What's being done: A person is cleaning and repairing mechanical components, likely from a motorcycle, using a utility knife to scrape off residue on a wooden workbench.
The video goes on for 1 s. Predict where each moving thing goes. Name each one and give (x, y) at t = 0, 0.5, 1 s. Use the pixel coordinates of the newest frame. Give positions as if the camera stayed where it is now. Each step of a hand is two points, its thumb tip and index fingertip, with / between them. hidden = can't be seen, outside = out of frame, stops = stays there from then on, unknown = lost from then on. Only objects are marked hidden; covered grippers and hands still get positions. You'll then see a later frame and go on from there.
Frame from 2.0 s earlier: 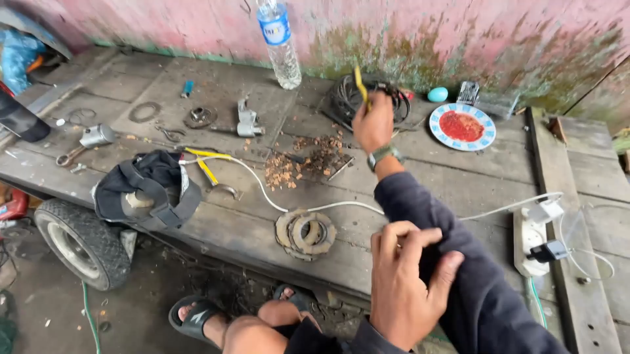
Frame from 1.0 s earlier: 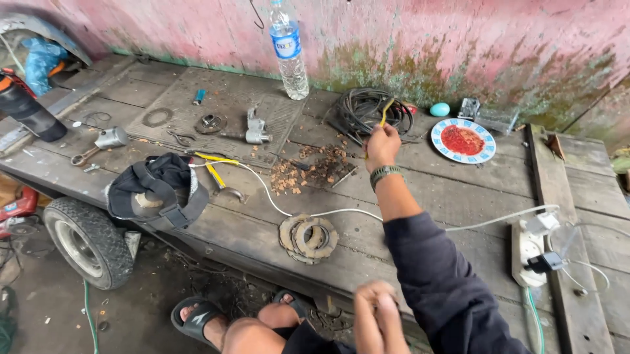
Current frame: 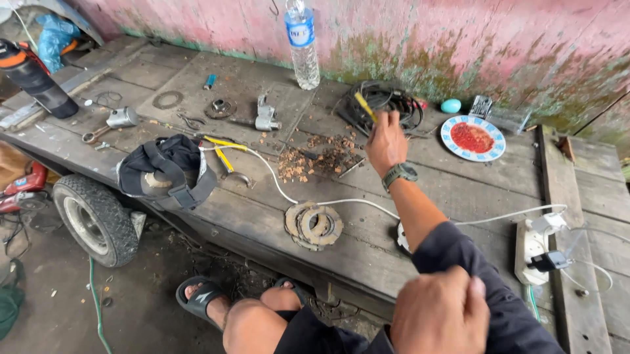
yellow-handled wire brush: (365, 106) (416, 102) (413, 111)
left hand: (484, 297)/(463, 309) (441, 304)/(451, 331) (462, 332)/(469, 337)
right hand: (376, 130)/(374, 120) (410, 112)/(414, 110) (414, 123)/(416, 122)

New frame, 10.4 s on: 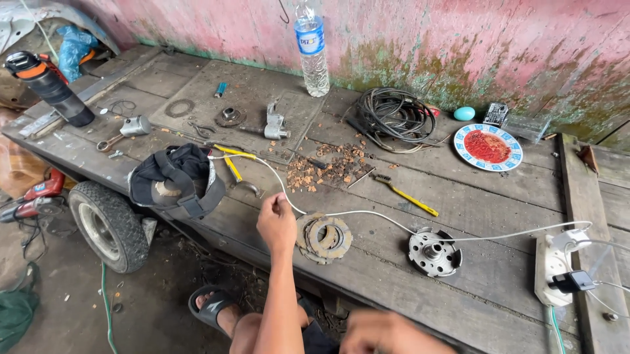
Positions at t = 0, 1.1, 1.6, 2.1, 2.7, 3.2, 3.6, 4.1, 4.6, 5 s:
yellow-handled wire brush: (406, 196) (409, 184) (398, 186) (395, 195) stops
yellow utility knife: (233, 168) (233, 168) (233, 168) (233, 168) (233, 168) (314, 173) (412, 185) (413, 215) (404, 229) (379, 211)
notched clutch plate ring: (329, 237) (333, 233) (333, 230) (327, 235) (312, 247) (328, 231) (354, 240) (359, 233) (353, 233) (345, 220)
left hand: (280, 198)/(285, 196) (340, 258)/(323, 216) (340, 256)/(323, 212) (342, 257)/(315, 215) (326, 245)/(317, 223) (342, 254)/(317, 217) (361, 268)/(344, 222) (353, 239)/(358, 213) (341, 220)/(348, 221) (342, 201)/(336, 209)
right hand: outside (421, 196)/(424, 194) (406, 197)/(408, 192) (357, 187)/(354, 182) (237, 189)/(229, 184) (322, 183)/(337, 166) (432, 190)/(440, 195) (427, 213)/(420, 199) (406, 234)/(404, 226) (385, 217)/(377, 205)

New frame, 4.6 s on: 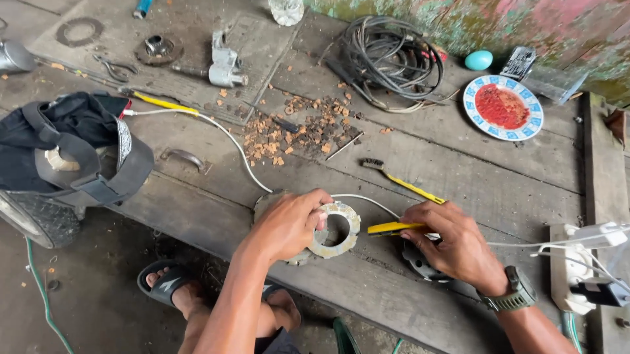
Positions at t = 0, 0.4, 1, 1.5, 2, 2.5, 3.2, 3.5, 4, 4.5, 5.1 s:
yellow utility knife: (402, 227) (372, 206) (358, 222) (351, 224) (349, 230) (347, 236) stops
notched clutch plate ring: (333, 229) (323, 213) (303, 228) (305, 232) stops
left hand: (316, 213)/(326, 212) (319, 187)/(311, 197) (301, 203)/(300, 207) (303, 207)/(301, 206) (305, 211)/(302, 209) (306, 212)/(301, 210) (320, 212)/(305, 209) (316, 214)/(311, 207) stops
right hand: (404, 233)/(402, 223) (380, 214)/(370, 198) (359, 229)/(352, 218) (353, 233)/(351, 223) (352, 238)/(351, 227) (350, 244)/(349, 235) (348, 242)/(354, 233) (351, 242)/(353, 236) stops

